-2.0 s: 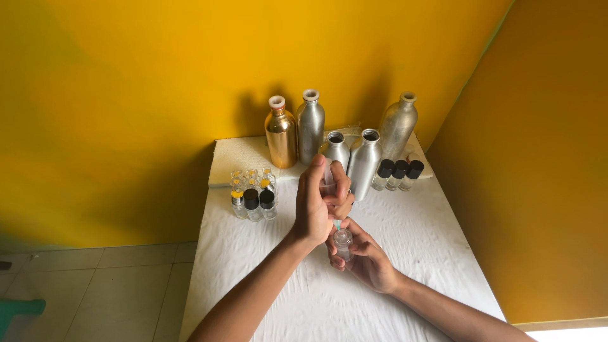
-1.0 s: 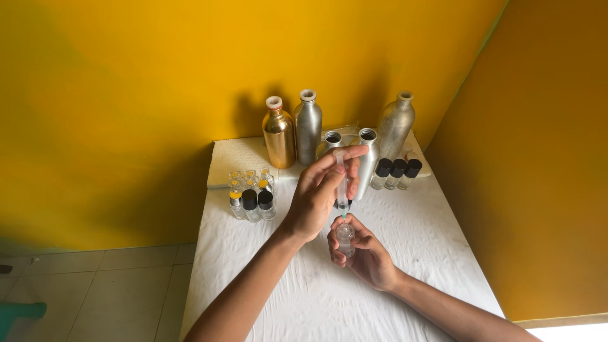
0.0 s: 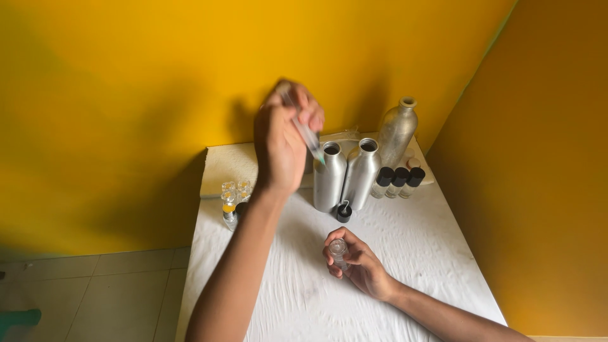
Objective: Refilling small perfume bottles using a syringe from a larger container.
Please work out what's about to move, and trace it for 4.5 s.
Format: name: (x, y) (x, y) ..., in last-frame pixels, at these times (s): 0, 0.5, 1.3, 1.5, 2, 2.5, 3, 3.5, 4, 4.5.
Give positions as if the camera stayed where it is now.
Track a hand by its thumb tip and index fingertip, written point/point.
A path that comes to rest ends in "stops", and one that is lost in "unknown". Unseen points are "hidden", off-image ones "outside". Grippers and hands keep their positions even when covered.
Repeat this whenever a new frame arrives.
clear plastic syringe with green needle hub: (304, 128) (331, 116) (326, 127) (325, 127) (327, 125) (327, 125) (326, 124) (326, 125) (330, 124) (311, 123)
left hand: (297, 109)/(302, 105) (334, 107)/(345, 105) (327, 94)/(345, 104) (325, 93)/(341, 101) (326, 91)/(343, 98) (327, 91)/(346, 96) (325, 89)/(346, 90) (326, 89)/(347, 91) (337, 100)/(352, 107) (314, 108)/(336, 97)

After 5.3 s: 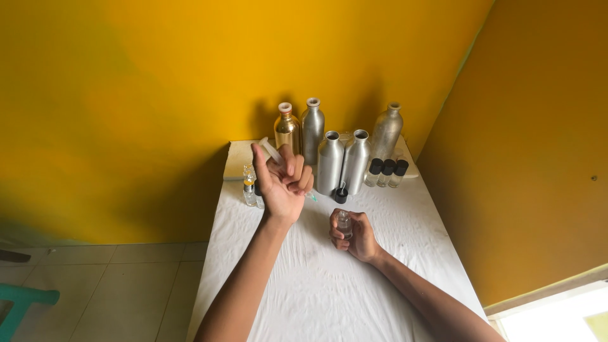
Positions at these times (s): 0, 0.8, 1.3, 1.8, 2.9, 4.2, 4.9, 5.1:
clear plastic syringe with green needle hub: (287, 168) (320, 187) (320, 195) (321, 197) (339, 186) (329, 186) (320, 189) (321, 190)
small clear glass perfume bottle: (344, 225) (341, 238) (341, 238) (341, 238) (341, 226) (334, 234) stops
left hand: (250, 147)/(285, 172) (298, 156)/(317, 192) (306, 158)/(313, 184) (311, 163)/(312, 182) (341, 179)/(348, 169) (325, 156)/(343, 159) (312, 157)/(321, 183) (318, 159)/(322, 183)
right hand: (353, 214)/(334, 223) (346, 224)/(333, 240) (346, 224)/(332, 240) (346, 226)/(332, 241) (345, 236)/(329, 219) (338, 240)/(321, 230) stops

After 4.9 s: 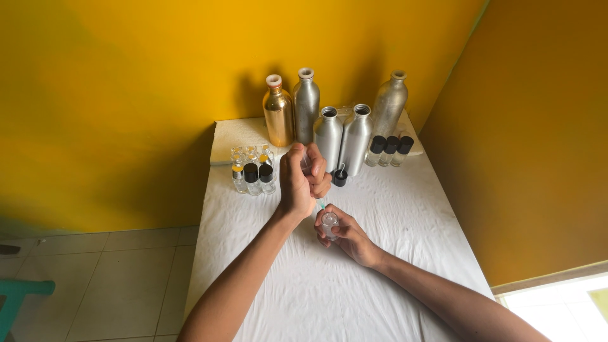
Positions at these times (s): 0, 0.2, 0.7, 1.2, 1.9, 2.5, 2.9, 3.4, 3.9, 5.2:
clear plastic syringe with green needle hub: (312, 179) (312, 180) (327, 169) (322, 164) (319, 80) (323, 90) (323, 90) (324, 90) (325, 90) (288, 74)
left hand: (301, 143)/(312, 171) (307, 145)/(314, 172) (327, 150)/(342, 145) (319, 143)/(335, 136) (319, 58)/(331, 62) (323, 66)/(333, 78) (322, 61)/(333, 75) (324, 60)/(338, 69) (325, 61)/(340, 68) (277, 63)/(303, 68)
right hand: (335, 231)/(316, 222) (333, 231)/(316, 220) (336, 220)/(321, 212) stops

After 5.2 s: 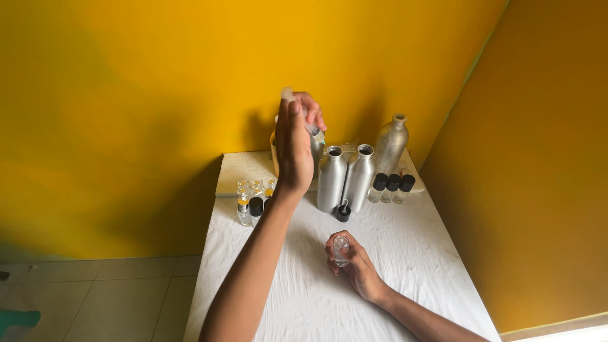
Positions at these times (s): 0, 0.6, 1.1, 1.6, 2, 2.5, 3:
clear plastic syringe with green needle hub: (304, 116) (310, 193) (316, 194) (321, 203) (318, 206) (322, 212) (323, 211)
left hand: (295, 107)/(317, 111) (304, 173)/(307, 188) (306, 170)/(309, 186) (301, 169)/(321, 183) (298, 168)/(310, 172) (310, 176)/(313, 176) (313, 175)/(316, 180)

